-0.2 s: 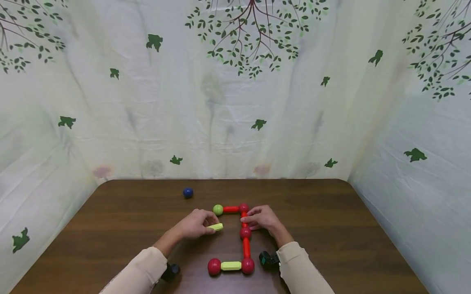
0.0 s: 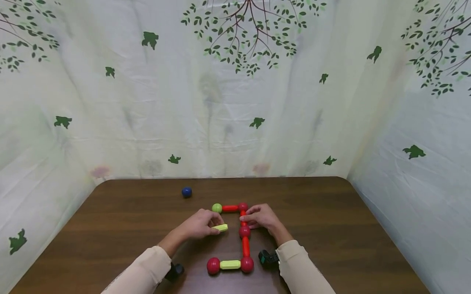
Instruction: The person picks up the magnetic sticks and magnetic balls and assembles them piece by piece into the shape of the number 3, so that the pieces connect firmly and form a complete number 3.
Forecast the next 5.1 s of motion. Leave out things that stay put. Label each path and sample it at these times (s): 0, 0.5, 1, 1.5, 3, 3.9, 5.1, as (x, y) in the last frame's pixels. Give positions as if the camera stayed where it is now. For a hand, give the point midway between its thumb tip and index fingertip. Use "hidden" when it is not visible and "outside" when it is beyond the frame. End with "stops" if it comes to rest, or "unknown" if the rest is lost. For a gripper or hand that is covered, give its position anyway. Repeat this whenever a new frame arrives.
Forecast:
short yellow magnetic stick: (220, 228) (228, 230) stops
blue magnetic ball: (187, 192) (187, 192) (187, 192) (187, 192) (189, 191) (186, 205) (200, 223)
left hand: (214, 229) (223, 232) (226, 232) (225, 231) (185, 191) (183, 204) (195, 224)

